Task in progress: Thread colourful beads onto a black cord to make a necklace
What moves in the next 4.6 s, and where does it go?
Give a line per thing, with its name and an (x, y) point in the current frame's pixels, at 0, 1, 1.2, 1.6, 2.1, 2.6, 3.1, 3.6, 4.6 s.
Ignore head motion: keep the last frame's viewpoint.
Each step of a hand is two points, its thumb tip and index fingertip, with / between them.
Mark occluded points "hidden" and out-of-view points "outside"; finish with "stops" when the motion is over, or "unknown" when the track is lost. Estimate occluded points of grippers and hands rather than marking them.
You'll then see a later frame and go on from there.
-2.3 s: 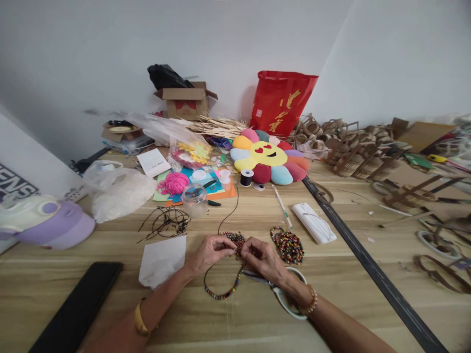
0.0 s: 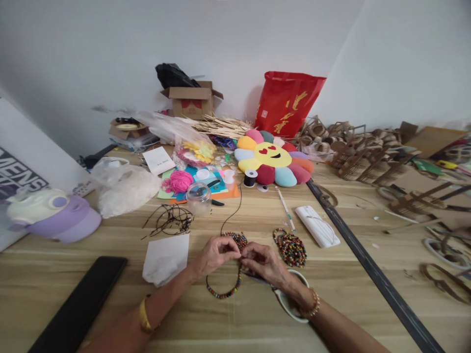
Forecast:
right hand: (241, 261)/(243, 261) (246, 248)/(247, 249) stops

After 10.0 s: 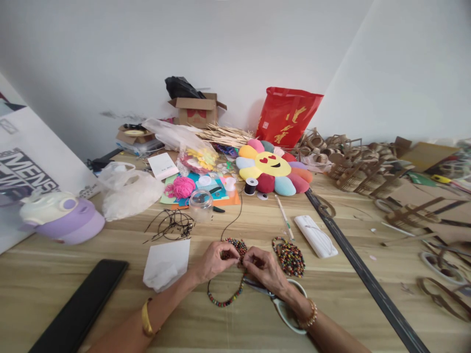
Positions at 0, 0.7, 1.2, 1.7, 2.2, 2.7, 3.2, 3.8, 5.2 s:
right hand: (245, 263)/(245, 267) (240, 268)/(243, 266) (240, 268)/(243, 264) (245, 257)/(246, 262) (247, 254)/(248, 258) (247, 254)/(248, 258) (247, 256)/(247, 259) (246, 258)/(246, 261) (246, 258)/(247, 263)

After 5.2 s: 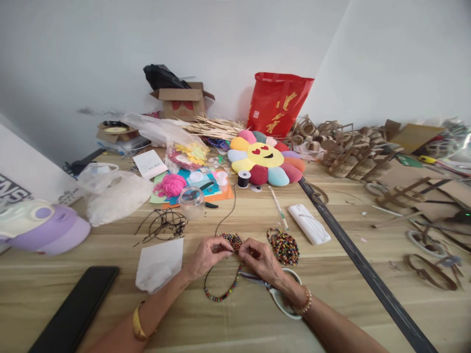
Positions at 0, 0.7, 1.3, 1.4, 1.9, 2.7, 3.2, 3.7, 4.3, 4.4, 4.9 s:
left hand: (231, 254)/(233, 253) (234, 258)/(236, 257) (236, 254)/(235, 258) (235, 253)/(234, 257) (236, 255)/(235, 258) (229, 246)/(230, 250) (230, 254)/(235, 255) (231, 254)/(236, 256) (235, 253)/(238, 258) (238, 253)/(239, 259) (242, 252)/(241, 258)
right hand: (240, 253)/(241, 258) (236, 257)/(239, 261) (235, 260)/(239, 260) (237, 258)/(241, 259) (235, 261)/(236, 258) (241, 250)/(241, 253) (242, 247)/(243, 250) stops

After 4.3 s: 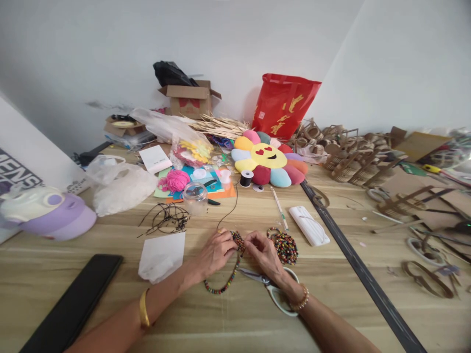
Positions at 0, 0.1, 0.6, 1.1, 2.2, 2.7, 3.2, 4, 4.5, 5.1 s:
left hand: (235, 249)/(238, 254) (238, 249)/(239, 255) (243, 248)/(241, 254) (239, 242)/(238, 243) (241, 243)/(238, 243) (241, 246)/(238, 247) (240, 243)/(237, 246) (238, 243)/(238, 245) (240, 250)/(247, 249) (239, 251)/(247, 250)
right hand: (245, 241)/(246, 246) (244, 242)/(246, 247) (245, 241)/(246, 246) (244, 241)/(245, 246) (244, 244)/(244, 248) (240, 248)/(241, 249) (240, 250)/(244, 251) (242, 242)/(244, 247) stops

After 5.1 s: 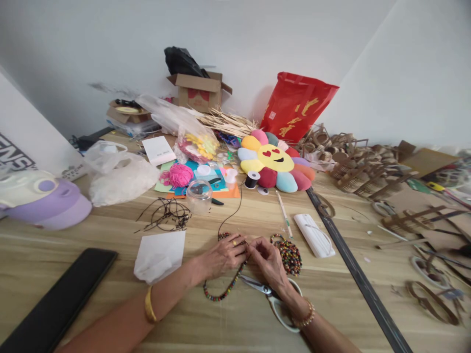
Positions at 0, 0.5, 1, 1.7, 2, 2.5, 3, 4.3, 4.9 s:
left hand: (242, 257)/(250, 257) (242, 255)/(243, 257) (244, 254)/(249, 252) (245, 256)/(247, 257) (243, 253)/(248, 256) (243, 245)/(246, 246) (245, 245)/(244, 245) (246, 251)/(245, 251) (246, 249)/(244, 253)

